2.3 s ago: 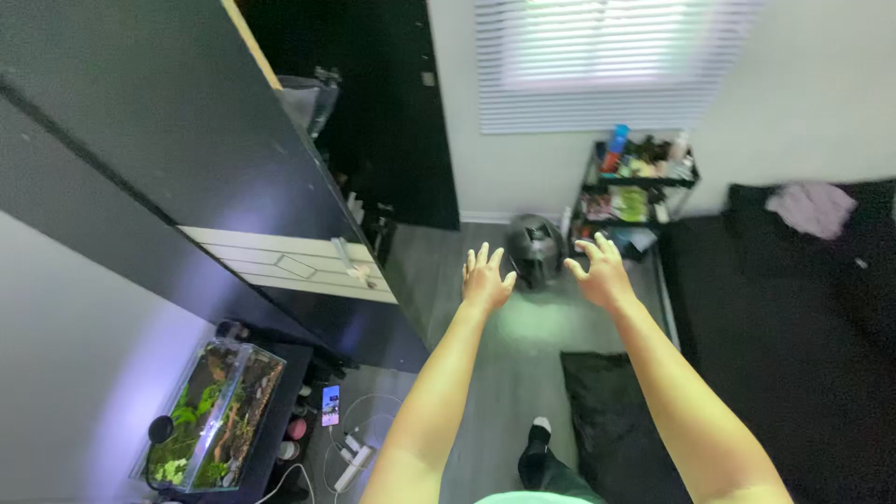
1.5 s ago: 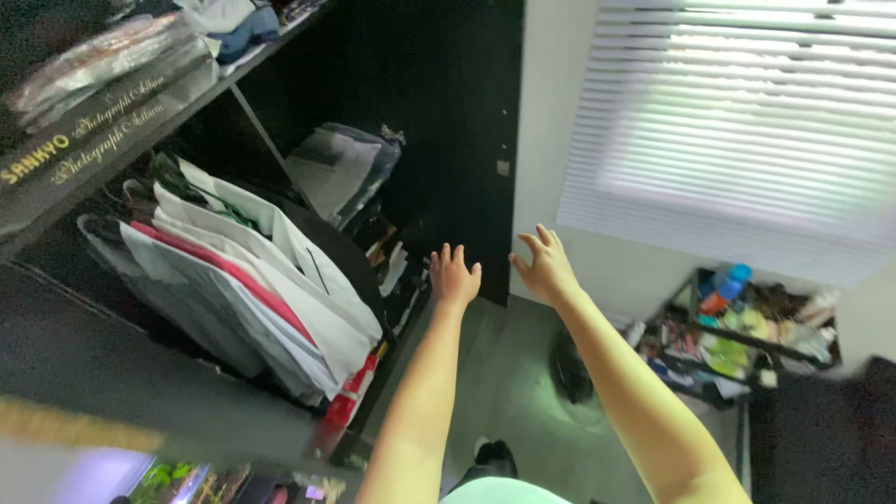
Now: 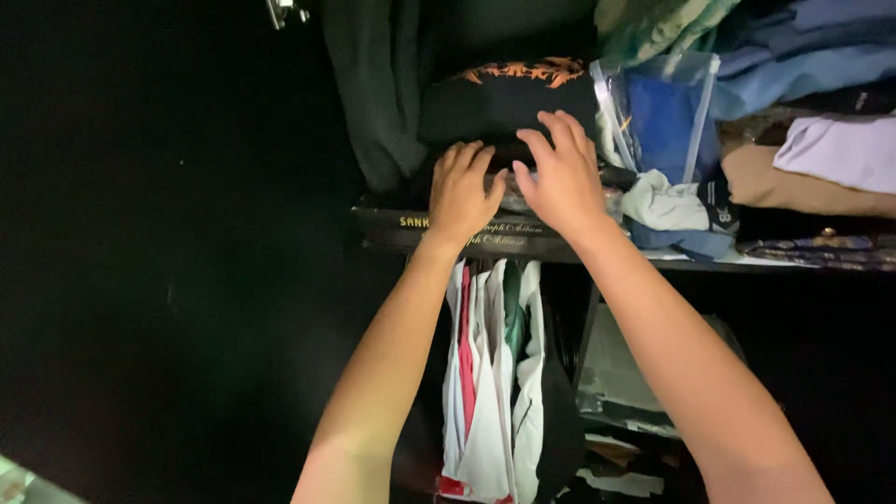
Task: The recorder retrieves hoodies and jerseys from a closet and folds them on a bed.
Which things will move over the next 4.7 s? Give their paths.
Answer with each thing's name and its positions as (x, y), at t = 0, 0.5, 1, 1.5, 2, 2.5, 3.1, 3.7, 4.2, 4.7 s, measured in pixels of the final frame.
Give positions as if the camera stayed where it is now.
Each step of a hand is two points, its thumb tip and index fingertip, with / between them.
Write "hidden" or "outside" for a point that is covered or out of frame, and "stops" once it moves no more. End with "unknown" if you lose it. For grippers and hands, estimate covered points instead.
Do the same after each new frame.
black hoodie with orange print: (507, 98) (468, 134) (341, 187) (368, 229) (381, 165) (270, 120) (201, 253) outside outside outside
left hand: (502, 174)/(489, 146) (494, 226)/(483, 184) (343, 240)/(358, 234) (329, 222)/(355, 226) (251, 149)/(297, 152) (176, 133)/(135, 83) outside outside outside unknown
right hand: (518, 169)/(523, 134) (505, 159)/(485, 107) (388, 202)/(348, 156) (363, 319)/(375, 277) (462, 123)/(440, 121) (364, 144)/(353, 131) (334, 163)/(333, 146) (224, 472)/(158, 443) outside outside

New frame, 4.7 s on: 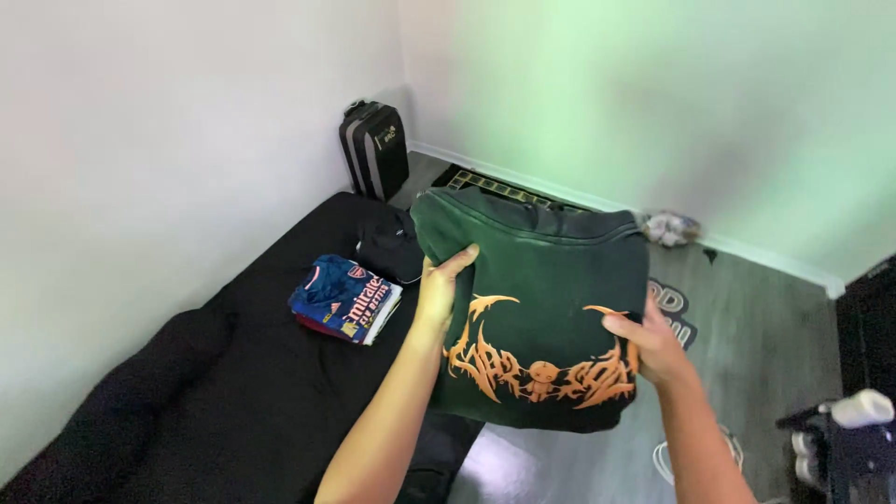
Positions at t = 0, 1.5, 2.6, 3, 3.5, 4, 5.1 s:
black hoodie with orange print: (539, 311) (501, 209) (448, 173) (448, 173) hidden hidden hidden
left hand: (472, 248)/(472, 236) (465, 215)/(450, 213) (399, 227)/(363, 226) (372, 345)/(330, 368) outside outside unknown
right hand: (609, 321)/(611, 280) (509, 196)/(503, 188) (417, 189)/(405, 178) (370, 289)/(343, 281) outside outside unknown

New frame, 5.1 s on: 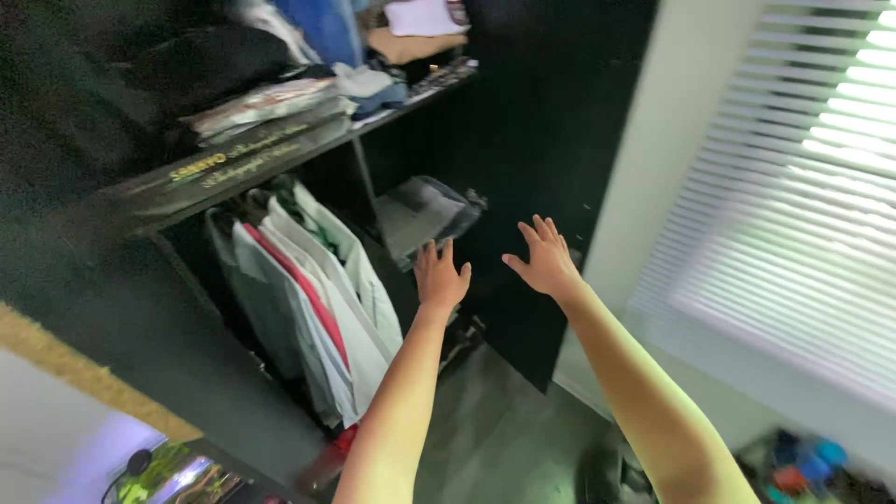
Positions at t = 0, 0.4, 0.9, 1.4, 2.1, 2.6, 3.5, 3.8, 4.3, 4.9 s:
black NASA hoodie: (210, 67) (210, 67) (210, 67) (349, 283) (319, 323) (297, 346) (242, 283) (243, 299) (328, 440) outside
left hand: (467, 267)/(447, 238) (455, 249)/(437, 226) (379, 277)/(360, 266) (369, 297)/(344, 275) (330, 338)/(311, 334) (331, 372)/(291, 358) (352, 293)/(328, 287) (288, 333)/(248, 341) (505, 398)/(485, 448) outside
right hand: (504, 258)/(523, 222) (490, 249)/(493, 217) (428, 258)/(418, 237) (392, 266)/(350, 262) (347, 316)/(343, 320) (319, 344)/(317, 343) (308, 217)/(298, 229) (334, 236)/(284, 233) (410, 321)/(359, 318) outside

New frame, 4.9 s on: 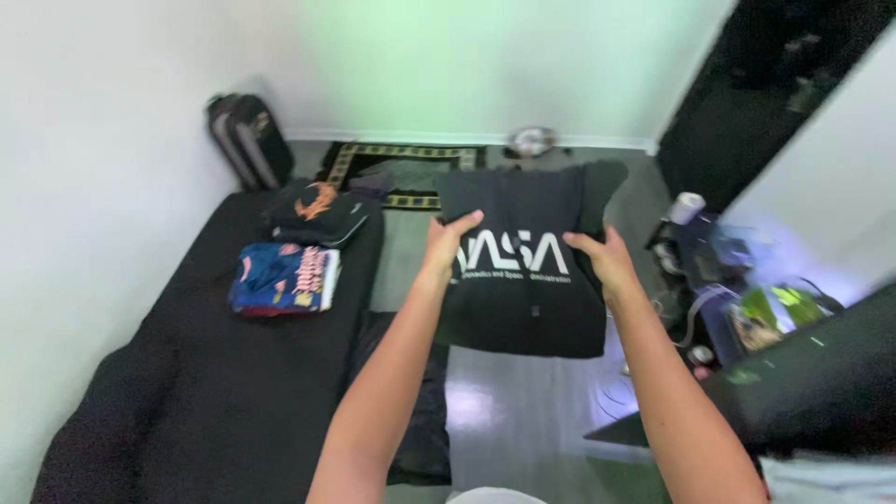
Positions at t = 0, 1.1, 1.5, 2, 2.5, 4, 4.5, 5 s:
black NASA hoodie: (522, 259) (477, 303) (450, 265) (420, 231) (348, 208) (332, 228) stops
blue and pink Arsenal jersey: (283, 276) (283, 276) (283, 276) (283, 276) (283, 276) (283, 276) (283, 276) (306, 305)
left hand: (477, 211)/(455, 202) (425, 261)/(418, 257) (400, 218)/(392, 218) (364, 184)/(358, 187) (288, 154)/(269, 182) (345, 362)/(304, 366) (323, 353)/(290, 343) (317, 321)/(301, 321)
right hand: (568, 237)/(577, 223) (509, 254)/(507, 257) (470, 198)/(468, 201) (419, 147)/(421, 154) (347, 116)/(357, 119) (366, 294)/(351, 269) (351, 304)/(332, 277) (338, 299)/(340, 279)

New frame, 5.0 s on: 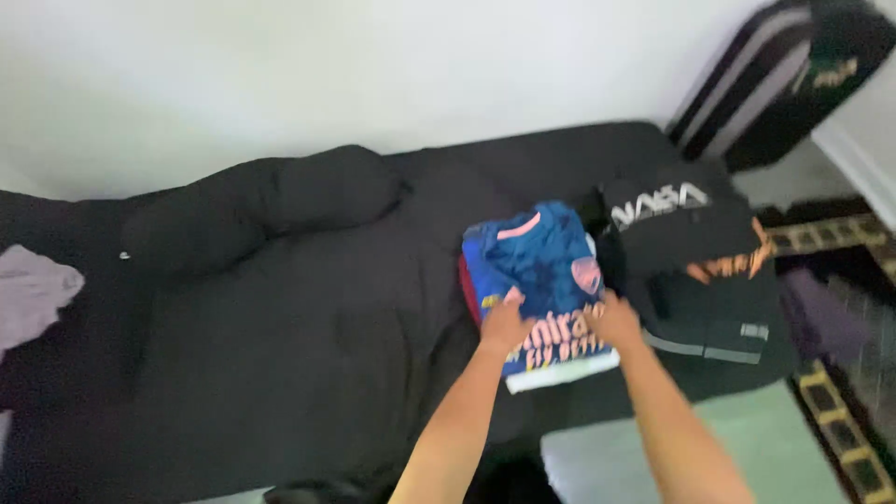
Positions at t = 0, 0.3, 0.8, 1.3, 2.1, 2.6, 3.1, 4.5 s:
blue and pink Arsenal jersey: (543, 287) (531, 300) (483, 248) (408, 305) (393, 340) (386, 339) (364, 300) (350, 326)
left hand: (536, 320)/(521, 300) (525, 358)/(501, 351) (435, 228)/(434, 238) (385, 389)/(383, 388) (371, 337)/(365, 319) (349, 329)/(347, 321) (316, 306)/(304, 288) (314, 417)/(335, 418)
right hand: (579, 314)/(604, 294) (575, 336)/(598, 348) (517, 221)/(523, 230) (484, 368)/(472, 353) (412, 322)/(409, 302) (413, 316)/(415, 304) (410, 285)/(421, 270) (359, 387)/(352, 390)

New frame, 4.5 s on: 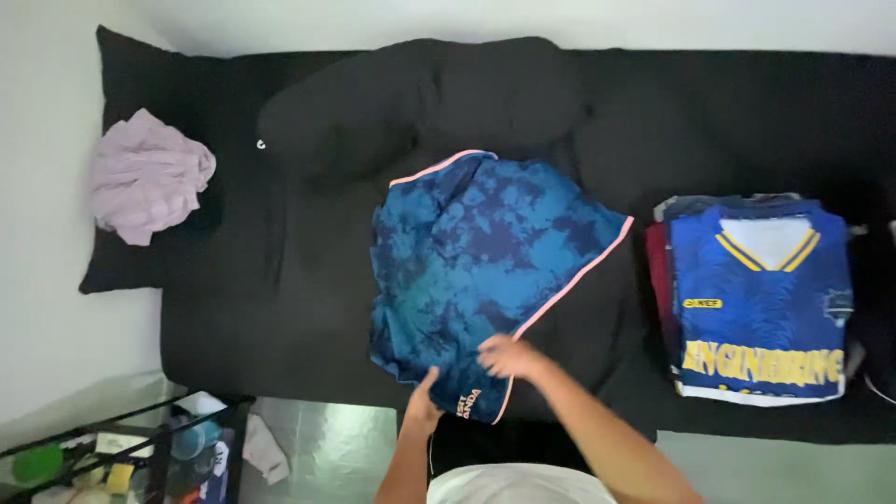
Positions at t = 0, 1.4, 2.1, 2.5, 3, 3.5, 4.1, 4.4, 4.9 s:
blue and pink Arsenal jersey: (483, 273) (467, 194) (506, 234) (507, 286) (503, 243) (510, 230) (493, 219) (482, 147) (477, 216)
left hand: (436, 366)/(451, 367) (274, 162)/(288, 161) (401, 334)/(400, 337) (382, 387)/(383, 392) (362, 263)/(355, 261) (387, 294)/(381, 296) (292, 241)/(287, 235) (218, 130)/(210, 123) (314, 290)/(309, 282)
right hand: (489, 348)/(479, 348) (702, 101)/(693, 117) (660, 302)/(661, 300) (649, 374)/(646, 381) (655, 258)/(651, 260) (633, 287)/(662, 281) (686, 219)/(691, 210) (738, 87)/(752, 76) (651, 266)/(660, 255)

